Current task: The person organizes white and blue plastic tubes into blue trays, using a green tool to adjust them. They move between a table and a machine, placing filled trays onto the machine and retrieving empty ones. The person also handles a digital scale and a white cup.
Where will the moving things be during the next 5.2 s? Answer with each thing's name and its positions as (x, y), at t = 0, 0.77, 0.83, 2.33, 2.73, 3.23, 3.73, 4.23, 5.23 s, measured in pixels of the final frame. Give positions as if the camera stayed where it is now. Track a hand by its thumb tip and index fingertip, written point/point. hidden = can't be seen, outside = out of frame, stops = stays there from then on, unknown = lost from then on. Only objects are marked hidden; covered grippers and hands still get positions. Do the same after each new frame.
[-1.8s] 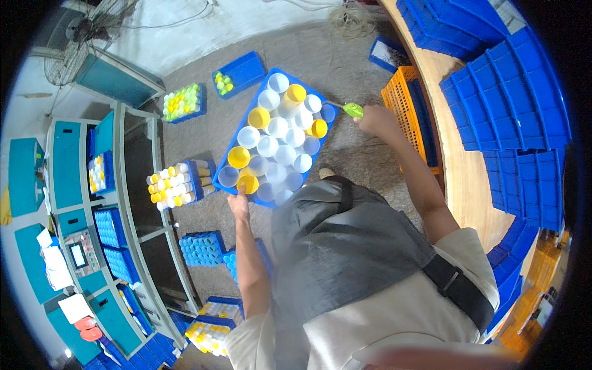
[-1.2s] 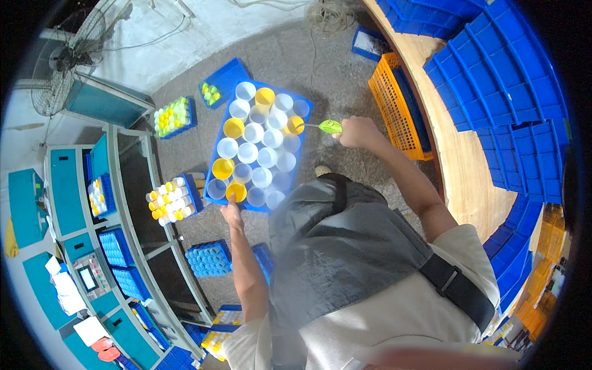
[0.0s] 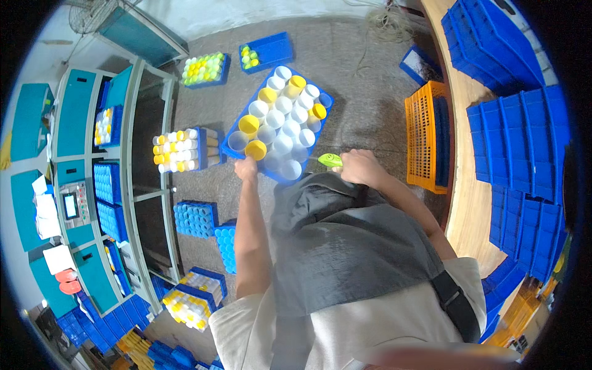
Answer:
blue tray of white and yellow tubes: (278, 125) (276, 125) (276, 124) (174, 84) (128, 88) (112, 89) stops
green air blow gun: (330, 160) (326, 159) (324, 156) (246, 62) (235, 55) (215, 66) (181, 106) (147, 149) (149, 180)
left hand: (249, 153)/(246, 160) (251, 149)/(244, 159) (252, 149)/(243, 159) (159, 112)/(161, 110) (120, 86)/(129, 86) (184, 124)/(190, 127) (198, 206)/(200, 209) (103, 202)/(97, 207) (126, 174)/(124, 170)
right hand: (335, 171)/(347, 168) (331, 168)/(342, 163) (329, 164)/(340, 158) (243, 66)/(254, 66) (230, 61)/(240, 59) (214, 72)/(220, 60) (180, 113)/(182, 109) (148, 158)/(149, 152) (148, 191)/(150, 183)

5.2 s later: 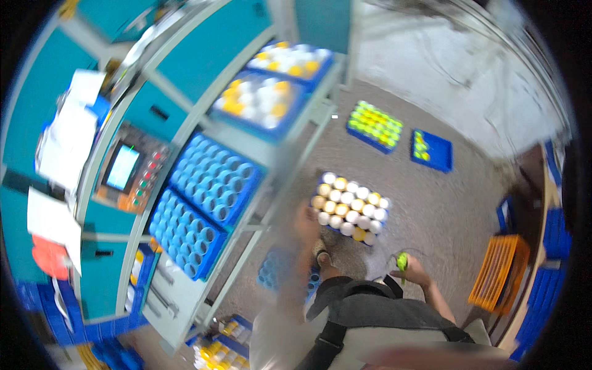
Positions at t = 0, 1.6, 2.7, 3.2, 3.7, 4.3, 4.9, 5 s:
left hand: (312, 212)/(305, 202) (415, 300)/(410, 300) (315, 327)/(315, 328) (190, 257)/(183, 264) (194, 253)/(184, 258) (195, 252)/(182, 257) (196, 260)/(184, 244) (197, 256)/(187, 243)

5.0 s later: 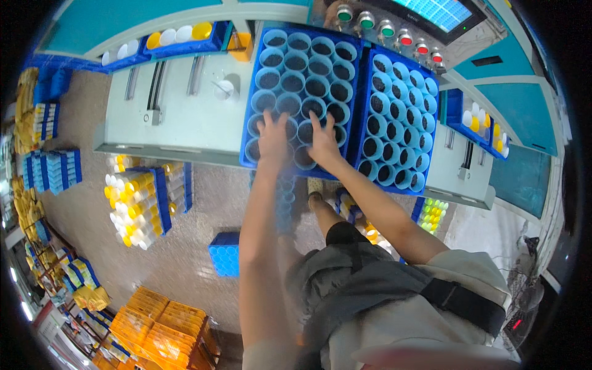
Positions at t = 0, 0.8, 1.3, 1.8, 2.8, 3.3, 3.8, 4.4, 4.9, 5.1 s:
bunch of light blue tubes: (296, 130) (281, 236) (265, 218) stops
bunch of light blue tubes: (307, 64) hidden hidden hidden (308, 73) (296, 240) (270, 187) stops
left hand: (276, 138)/(288, 113) (274, 240)/(275, 230) (253, 224)/(255, 212) (261, 226)/(263, 211) (292, 74)/(297, 59) (290, 245)/(289, 232) (263, 194)/(265, 182) (271, 197)/(266, 182) (382, 174)/(393, 150) (387, 156)/(392, 135)
right hand: (310, 149)/(313, 113) (298, 248)/(294, 228) (280, 228)/(283, 214) (284, 227)/(285, 213) (326, 93)/(327, 62) (323, 256)/(321, 230) (284, 198)/(284, 182) (285, 201)/(288, 184) (408, 179)/(418, 159) (405, 169)/(407, 141)

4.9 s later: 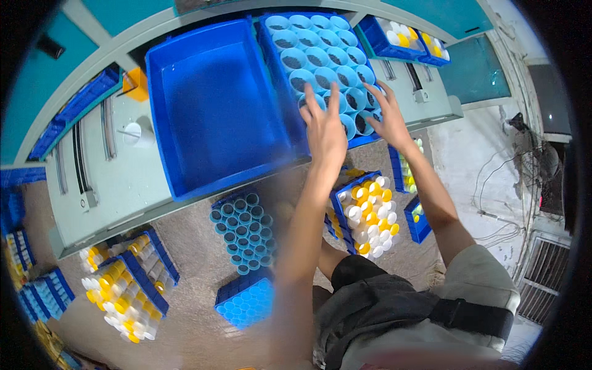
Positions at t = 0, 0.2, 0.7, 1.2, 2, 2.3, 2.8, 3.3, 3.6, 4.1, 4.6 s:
bunch of light blue tubes: (337, 100) (339, 104) (374, 146) (262, 265) (251, 257) stops
bunch of light blue tubes: (313, 39) (313, 39) (313, 39) (313, 39) (313, 39) (313, 39) (313, 39) (311, 47) (329, 47) (323, 235) (239, 223)
left hand: (337, 128)/(333, 92) (333, 111)/(326, 87) (378, 160)/(380, 141) (261, 275)/(256, 261) (248, 266)/(237, 249) (251, 263)/(237, 249) (312, 210)/(303, 196) (305, 46)/(299, 35) (325, 49)/(321, 35) (317, 244)/(312, 229) (232, 234)/(227, 221)
right hand: (370, 121)/(367, 91) (360, 116)/(346, 86) (410, 167)/(414, 132) (285, 267)/(274, 250) (270, 232)/(276, 218) (271, 222)/(280, 218) (328, 211)/(327, 199) (334, 62)/(319, 35) (361, 68)/(349, 37) (357, 242)/(345, 213) (257, 227)/(249, 210)

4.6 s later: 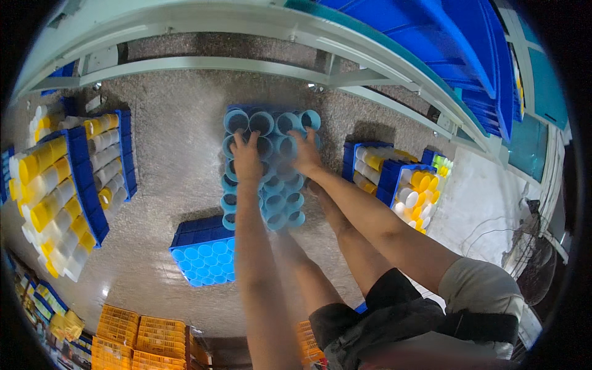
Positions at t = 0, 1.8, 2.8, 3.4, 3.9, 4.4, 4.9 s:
blue plastic tray: hidden (287, 256) outside outside hidden hidden hidden
blue plastic tray: hidden (518, 87) outside outside hidden hidden hidden
left hand: (253, 154)/(257, 131) (351, 365)/(348, 354) outside outside (281, 362)/(281, 355) (223, 327)/(222, 324) (191, 255)/(175, 251)
right hand: (291, 161)/(292, 131) (481, 110)/(469, 109) outside outside (266, 352)/(267, 345) (300, 293)/(304, 287) (254, 239)/(268, 230)

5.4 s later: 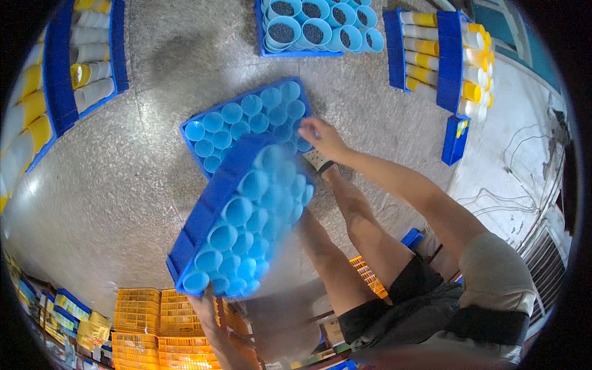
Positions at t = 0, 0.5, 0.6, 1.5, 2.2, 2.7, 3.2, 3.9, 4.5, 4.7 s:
blue tray of empty light blue tubes: (242, 220) (259, 323) (259, 329) hidden hidden hidden hidden hidden hidden hidden
blue tray of empty light blue tubes: (246, 122) (249, 145) (260, 155) hidden hidden hidden hidden hidden hidden hidden
left hand: (210, 281)/(193, 271) (257, 336)/(249, 331) (252, 328)/(243, 321) unknown
right hand: (303, 133)/(303, 126) (297, 140)/(304, 138) (304, 149)/(314, 148) unknown

